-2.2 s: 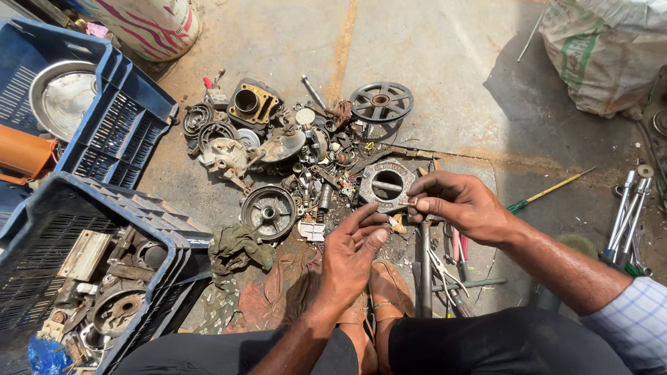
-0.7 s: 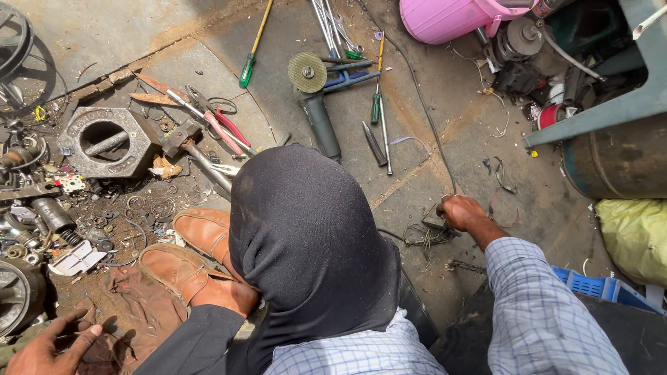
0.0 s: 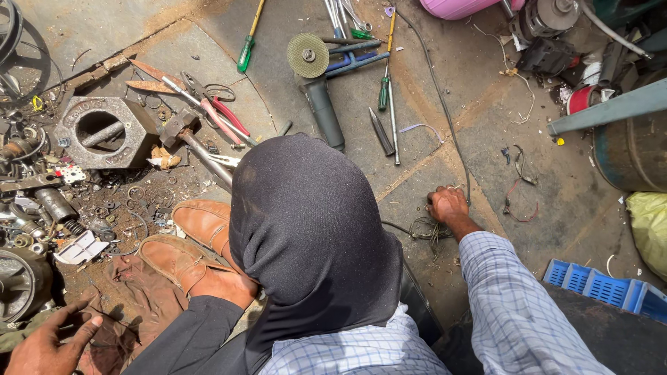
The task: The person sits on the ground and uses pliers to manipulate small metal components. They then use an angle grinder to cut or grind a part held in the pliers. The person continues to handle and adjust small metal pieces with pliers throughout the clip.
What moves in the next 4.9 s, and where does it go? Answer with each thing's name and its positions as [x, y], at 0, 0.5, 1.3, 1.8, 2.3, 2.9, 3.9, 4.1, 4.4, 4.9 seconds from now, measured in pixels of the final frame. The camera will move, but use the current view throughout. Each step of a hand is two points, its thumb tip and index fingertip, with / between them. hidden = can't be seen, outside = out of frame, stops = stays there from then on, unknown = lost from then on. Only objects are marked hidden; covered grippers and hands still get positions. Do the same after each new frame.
left hand: [113, 309]/[92, 292] [117, 308]/[93, 289] [111, 309]/[89, 291] [108, 308]/[93, 285] [109, 304]/[93, 287] [107, 303]/[89, 286] [188, 257]/[189, 255] [151, 315]/[143, 298] [122, 321]/[102, 308] [127, 316]/[114, 305]
right hand: [420, 208]/[426, 199] [446, 201]/[444, 196] [425, 207]/[429, 194] [426, 210]/[419, 205] [440, 279]/[434, 270] [422, 246]/[424, 224] [154, 26]/[144, 17] [83, 80]/[100, 65] [119, 123]/[149, 94] [98, 87]/[97, 80]

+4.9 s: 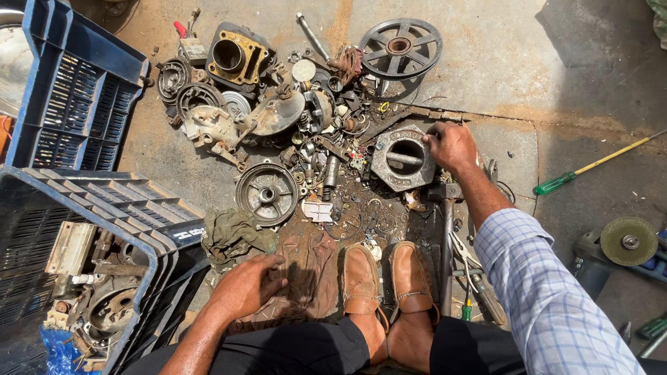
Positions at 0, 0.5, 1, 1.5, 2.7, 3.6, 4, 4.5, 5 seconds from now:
small dark metal lump: hidden hidden hidden hidden [375, 317] [371, 301] [361, 292] [364, 295] [352, 268]
left hand: [287, 284]/[283, 262] [285, 286]/[280, 267] [292, 286]/[288, 257] [292, 278]/[290, 249] [373, 338]/[378, 299] [371, 309]/[373, 292] [358, 292]/[374, 289] [379, 276]/[378, 283] [381, 268]/[373, 238]
right hand: [422, 129]/[425, 123] [401, 143]/[390, 133] [482, 233]/[476, 218] [453, 229]/[455, 211] [383, 328]/[380, 307] [384, 316]/[396, 293] [468, 234]/[471, 226] [472, 232]/[476, 224] [415, 223]/[416, 208]

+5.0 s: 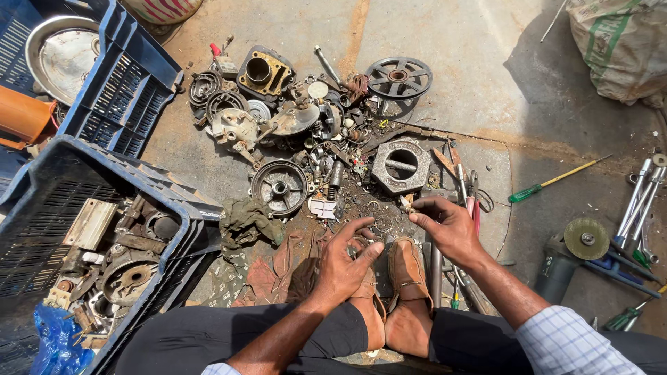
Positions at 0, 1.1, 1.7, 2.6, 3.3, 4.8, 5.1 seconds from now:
pliers with red and pink handles: [473, 206] [474, 214] [482, 187] [412, 256] [412, 265] stops
small brass fitting: [407, 206] [374, 249] [372, 249] [362, 229] [366, 236] [361, 237] [360, 238]
small dark metal lump: [354, 249] [344, 259] [345, 251] [336, 247] [337, 258] stops
left hand: [381, 247]/[373, 224] [373, 256]/[369, 244] [372, 245]/[369, 235] [365, 237]/[360, 221] [365, 245]/[362, 227] stops
right hand: [409, 216]/[410, 205] [475, 198]/[490, 197] [482, 180]/[479, 185] [420, 293]/[411, 270] [422, 294]/[414, 270] [409, 298]/[406, 273] [412, 296]/[412, 267]

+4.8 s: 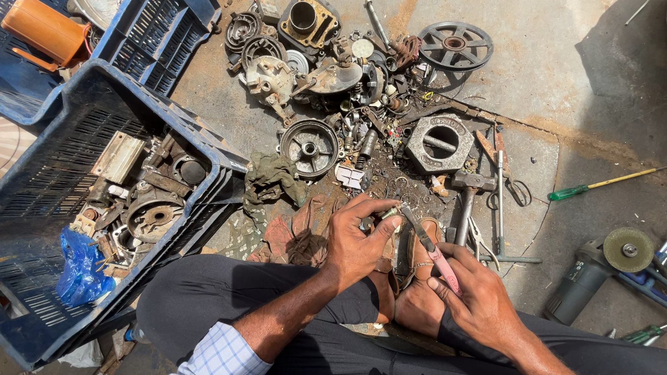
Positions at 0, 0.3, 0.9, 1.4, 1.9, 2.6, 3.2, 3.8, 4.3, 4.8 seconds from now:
pliers with red and pink handles: [435, 253] [436, 249] [434, 249] [440, 257] [441, 260] [464, 245] [448, 254] [452, 245] [458, 256] [461, 277]
small brass fitting: [392, 213] [391, 213] [394, 218] [402, 224] [404, 226] [406, 218] [407, 220] [406, 228] [420, 243] [427, 281]
small dark metal lump: [365, 225] [366, 225] [370, 229] [375, 235] [378, 240] [376, 232] [374, 233] [376, 239] hidden hidden
left hand: [398, 222]/[397, 204] [399, 221]/[397, 205] [404, 228]/[399, 208] [410, 232]/[406, 211] [413, 235]/[410, 214] [405, 227]/[408, 211] [407, 231]/[408, 213] [409, 237]/[412, 218] [415, 252]/[417, 240] [416, 281]/[425, 302]
right hand: [431, 282]/[431, 256] [434, 280]/[439, 252] [441, 276]/[447, 241] [435, 280]/[440, 237] [438, 276]/[443, 245] [448, 272]/[446, 255] [444, 272]/[448, 230] [458, 263]/[466, 226] [464, 271]/[468, 240] [451, 276]/[457, 246]

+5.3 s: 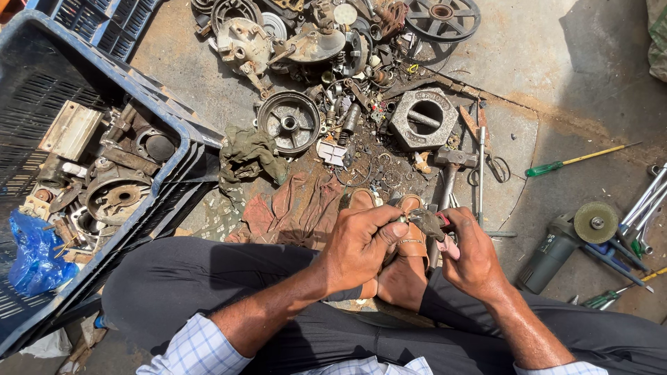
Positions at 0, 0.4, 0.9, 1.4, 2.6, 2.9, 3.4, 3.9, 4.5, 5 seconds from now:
pliers with red and pink handles: [440, 230] [435, 238] [434, 226] [437, 226] [430, 229] [426, 229] [427, 230] [429, 238] [431, 236] [437, 235]
small brass fitting: [403, 220] [402, 216] [398, 205] [393, 205] [393, 199] [390, 201] [391, 202] [396, 212] [395, 214] [402, 212]
left hand: [405, 229]/[404, 224] [398, 222]/[409, 238] [396, 212]/[410, 223] [398, 215]/[398, 200] [395, 209]/[393, 190] [391, 212]/[391, 190] [390, 212]/[385, 195] [396, 220]/[388, 214] [398, 221]/[396, 232] [399, 224]/[393, 220]
right hand: [441, 242]/[443, 212] [429, 253]/[428, 218] [438, 243]/[438, 202] [436, 242]/[440, 202] [432, 243]/[433, 204] [426, 247]/[429, 205] [428, 252]/[435, 212] [428, 250]/[433, 218] [430, 246]/[434, 216] [436, 244]/[437, 215]

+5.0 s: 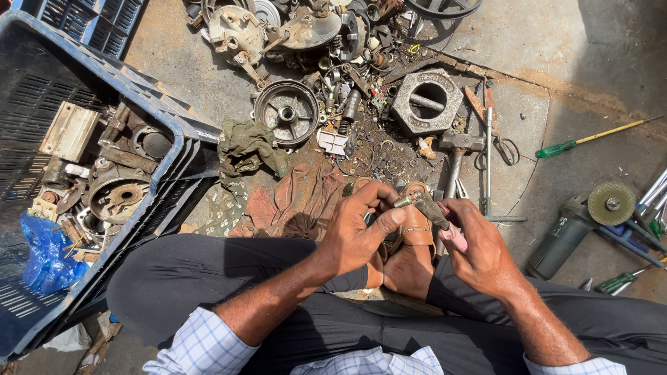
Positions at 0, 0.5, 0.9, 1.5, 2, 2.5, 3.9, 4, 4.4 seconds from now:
pliers with red and pink handles: [443, 223] [439, 224] [438, 225] [432, 227] [433, 230] [440, 218] [427, 227] [431, 232] [439, 222]
left hand: [402, 214]/[396, 210] [400, 211]/[397, 213] [397, 211]/[397, 213] [395, 207]/[398, 211] [395, 206]/[399, 219] [395, 204]/[396, 191] [396, 209]/[397, 217] [392, 204]/[391, 200] [398, 212]/[400, 201]
right hand: [441, 232]/[443, 202] [435, 234]/[436, 206] [437, 236]/[436, 206] [435, 240]/[436, 206] [432, 241]/[433, 208] [437, 231]/[444, 189] [421, 258]/[424, 244] [425, 257]/[422, 252] [426, 244]/[431, 230]

